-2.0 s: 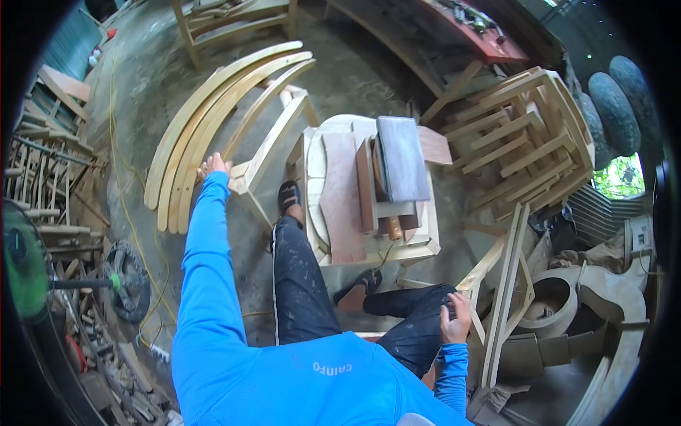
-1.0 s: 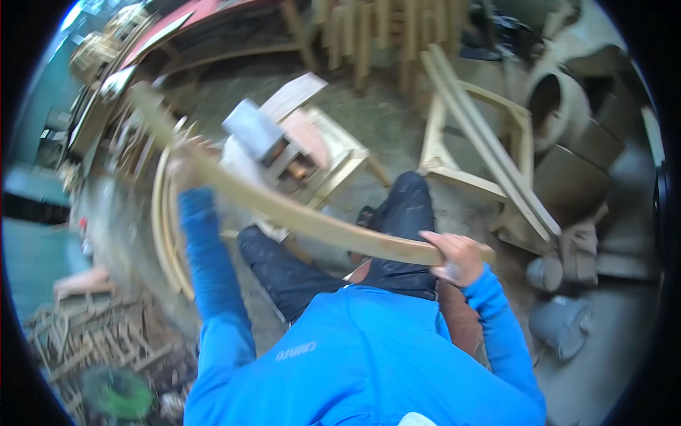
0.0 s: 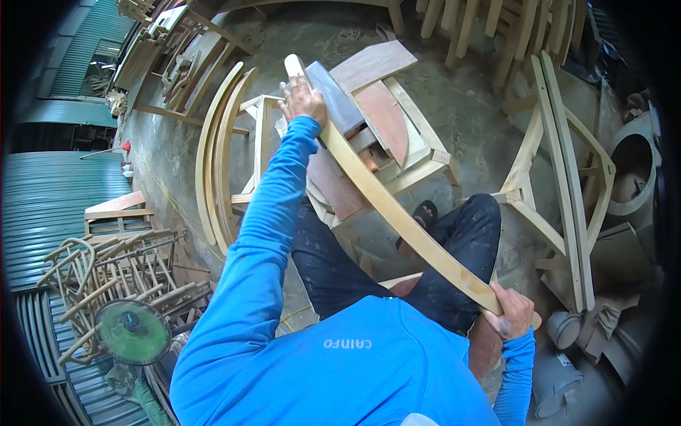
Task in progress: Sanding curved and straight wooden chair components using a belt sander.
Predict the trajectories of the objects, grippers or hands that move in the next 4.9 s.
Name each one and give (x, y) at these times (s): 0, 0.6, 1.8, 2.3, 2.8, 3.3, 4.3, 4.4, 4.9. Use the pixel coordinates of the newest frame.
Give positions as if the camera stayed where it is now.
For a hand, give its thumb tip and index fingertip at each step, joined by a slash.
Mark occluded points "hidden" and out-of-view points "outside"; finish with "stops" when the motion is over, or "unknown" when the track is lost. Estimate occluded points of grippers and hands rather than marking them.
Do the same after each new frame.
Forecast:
curved wooden chair rail: (383, 202) (406, 254) (387, 209) (347, 151) (323, 102) (303, 78) (315, 99) (299, 80) (297, 51)
left hand: (315, 90)/(296, 74) (351, 142)/(327, 119) (347, 125)/(326, 101) (309, 69)/(296, 53) (293, 31)/(284, 24) (283, 45)/(265, 35) (310, 68)/(287, 56) (294, 54)/(276, 45) (289, 30)/(274, 27)
right hand: (486, 307)/(495, 282) (497, 356)/(506, 335) (474, 314)/(482, 286) (454, 277)/(444, 256) (406, 205)/(388, 183) (353, 134)/(335, 116) (379, 179)/(360, 160) (352, 143)/(334, 127) (303, 87)/(297, 73)

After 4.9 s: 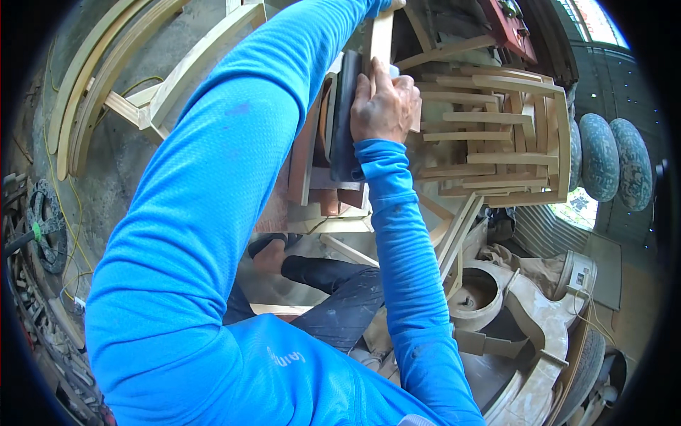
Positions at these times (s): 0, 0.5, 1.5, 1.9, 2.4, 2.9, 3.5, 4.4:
curved wooden chair rail: (381, 27) (373, 105) (373, 46) (376, 19) (363, 132) (348, 244) (365, 123) (387, 299)
left hand: (399, 2)/outside (383, 71)/(383, 31) (389, 26)/outside (392, 0)/outside (373, 138)/(370, 87) (357, 275)/(356, 229) (375, 65)/(365, 23) (414, 226)/(412, 157)
right hand: (365, 79)/(378, 59) (357, 212)/(370, 187) (363, 138)/(370, 109) (368, 84)/(376, 57) (352, 273)/(366, 255) (353, 363)/(360, 354) (362, 273)/(382, 249) (352, 396)/(367, 388)

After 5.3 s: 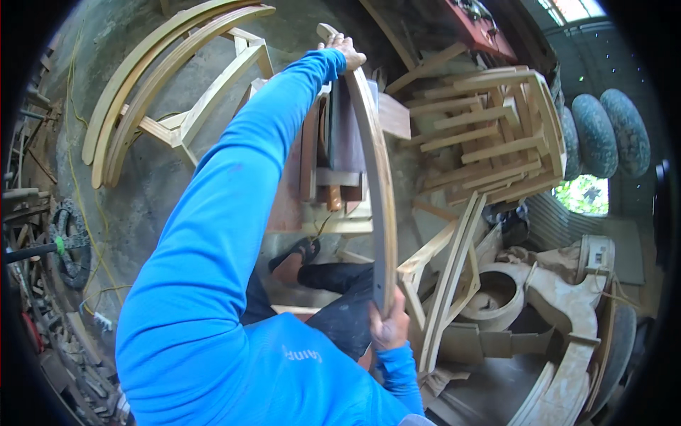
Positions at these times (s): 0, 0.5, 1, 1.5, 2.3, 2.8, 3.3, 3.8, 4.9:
curved wooden chair rail: (375, 138) (377, 164) (396, 264) (367, 203) (367, 97) (352, 168) (373, 85) (365, 64) (361, 157)
left hand: (361, 57)/(345, 37) (364, 71)/(348, 47) (407, 208)/(391, 145) (376, 128)/(360, 83) (383, 28)/outside (365, 121)/(354, 74) (387, 58)/(373, 7) (378, 9)/outside (377, 154)/(368, 111)
right hand: (371, 304)/(391, 282) (375, 326)/(393, 308) (370, 395)/(383, 388) (354, 332)/(374, 318) (341, 212)/(363, 199) (334, 291)/(352, 279) (350, 181)/(374, 166) (347, 128)/(372, 116) (334, 277)/(355, 263)

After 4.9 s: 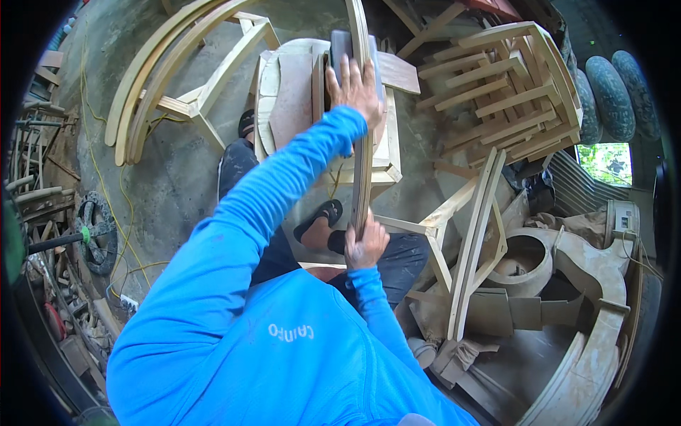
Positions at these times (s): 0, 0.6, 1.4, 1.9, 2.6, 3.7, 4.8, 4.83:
curved wooden chair rail: (364, 101) (377, 21) (379, 121) (372, 61) (348, 5) (375, 123) (362, 96) (361, 100)
left hand: (380, 99)/(365, 60) outside (393, 129)/(381, 85) (371, 37)/(355, 10) (352, 9)/(350, 6) (393, 150)/(380, 101) (382, 91)/(378, 43) (379, 98)/(376, 50)
right hand: (349, 225)/(369, 208) (364, 74)/(385, 57) (372, 264)/(388, 246) (380, 141)/(395, 121) (351, 20)/(362, 20) (371, 270)/(390, 246) (340, 204)/(352, 199) (338, 209)/(350, 205)

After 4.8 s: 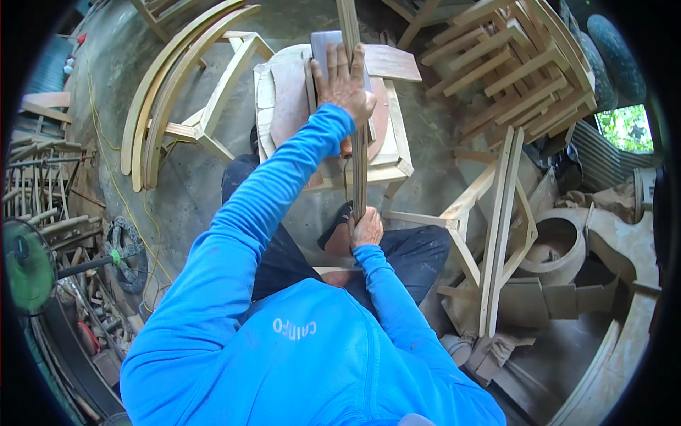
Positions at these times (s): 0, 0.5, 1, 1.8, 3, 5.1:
curved wooden chair rail: (358, 98) (363, 115) (347, 61) (375, 132) (333, 19) (383, 211)
left hand: (373, 93)/(358, 44) (373, 135)/(361, 86) (344, 21)/outside (381, 105)/(357, 64) (329, 22)/(330, 21) (364, 132)/(361, 120)
right hand: (353, 212)/(365, 207) (357, 248)/(366, 243) (361, 165)/(377, 153) (388, 279)/(399, 269) (345, 48)/(355, 37) (420, 332)/(393, 318)

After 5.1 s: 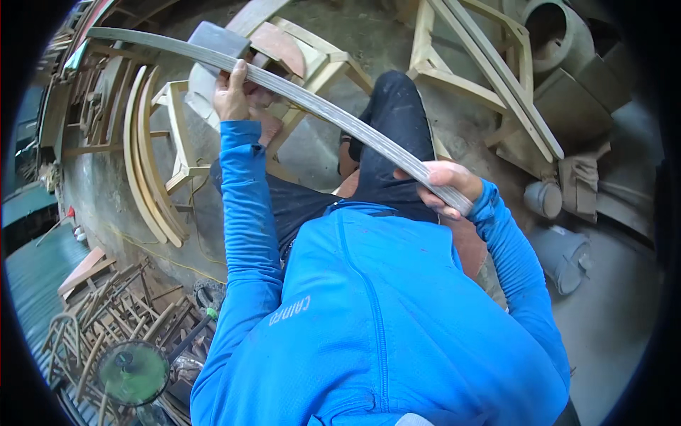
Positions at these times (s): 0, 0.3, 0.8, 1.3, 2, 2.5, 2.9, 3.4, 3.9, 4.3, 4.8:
curved wooden chair rail: (293, 94) (269, 86) (301, 64) (323, 75) (253, 34) (198, 36) (256, 40) (251, 39) (213, 12) (222, 34) (287, 66)
left hand: (242, 64)/(241, 60) (196, 61)/(208, 57) (248, 50)/(279, 41) (250, 28)/(213, 29) (206, 20)/(195, 21) (177, 40)/(176, 38) (212, 19)/(197, 22) (215, 21)/(195, 24) (212, 10)/(209, 3) (218, 21)/(201, 21) (289, 99)/(300, 94)
right hand: (432, 172)/(401, 178) (452, 195)/(420, 190) (452, 197)/(428, 177) (446, 191)/(452, 159) (358, 96)/(344, 57) (245, 47)/(232, 26) (400, 142)/(386, 88) (374, 111)/(351, 62) (233, 21)/(232, 4) (277, 65)/(261, 33) (354, 148)/(356, 104)

